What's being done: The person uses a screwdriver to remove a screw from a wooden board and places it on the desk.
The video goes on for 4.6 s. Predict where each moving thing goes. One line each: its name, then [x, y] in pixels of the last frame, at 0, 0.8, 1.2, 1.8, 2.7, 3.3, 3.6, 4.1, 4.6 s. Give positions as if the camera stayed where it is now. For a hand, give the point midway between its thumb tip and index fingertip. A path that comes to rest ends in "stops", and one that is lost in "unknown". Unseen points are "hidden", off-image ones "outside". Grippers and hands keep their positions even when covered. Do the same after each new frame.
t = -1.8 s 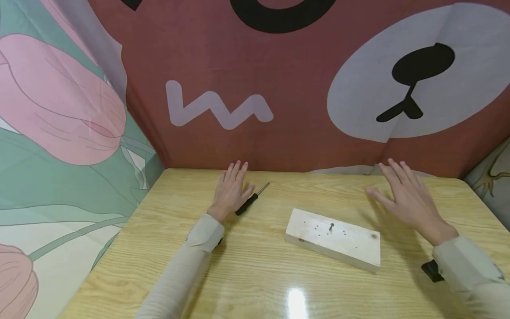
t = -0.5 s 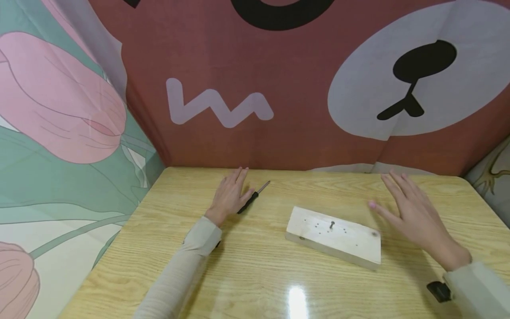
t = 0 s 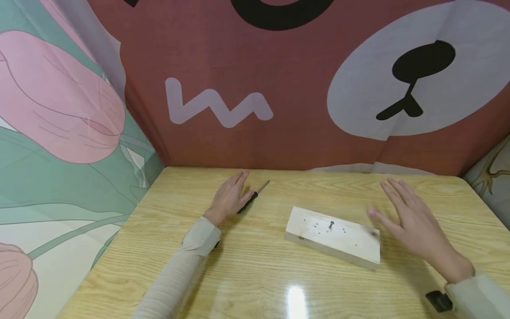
left hand: [252, 181] [255, 187] [255, 190] [256, 194] [256, 197] [255, 201] [254, 201] [251, 199] [252, 194]

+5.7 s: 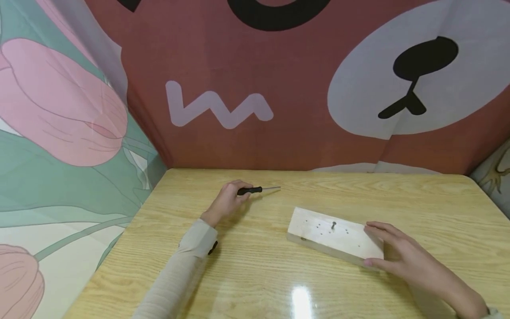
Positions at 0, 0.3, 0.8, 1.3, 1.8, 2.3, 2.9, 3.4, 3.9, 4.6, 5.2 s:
black-handled screwdriver: [256, 190] [257, 190] [260, 189] [263, 189] [267, 189] [272, 189] [276, 187] [282, 187] [287, 187] [294, 186] [300, 185]
left hand: [254, 192] [256, 192] [259, 191] [262, 191] [266, 191] [272, 191] [276, 188] [280, 187] [285, 185] [293, 183] [302, 181]

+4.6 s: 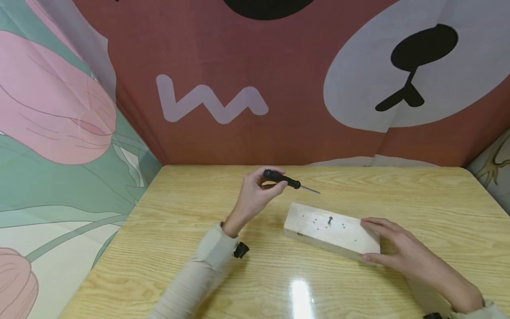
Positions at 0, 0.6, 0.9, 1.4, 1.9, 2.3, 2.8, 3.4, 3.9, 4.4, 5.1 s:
black-handled screwdriver: [290, 182] [295, 181] [302, 181] [311, 182] [324, 186] [331, 189] [333, 192] [337, 193] stops
left hand: [288, 179] [297, 177] [304, 175] [314, 173] [328, 176] [337, 179] [341, 183] [346, 185] stops

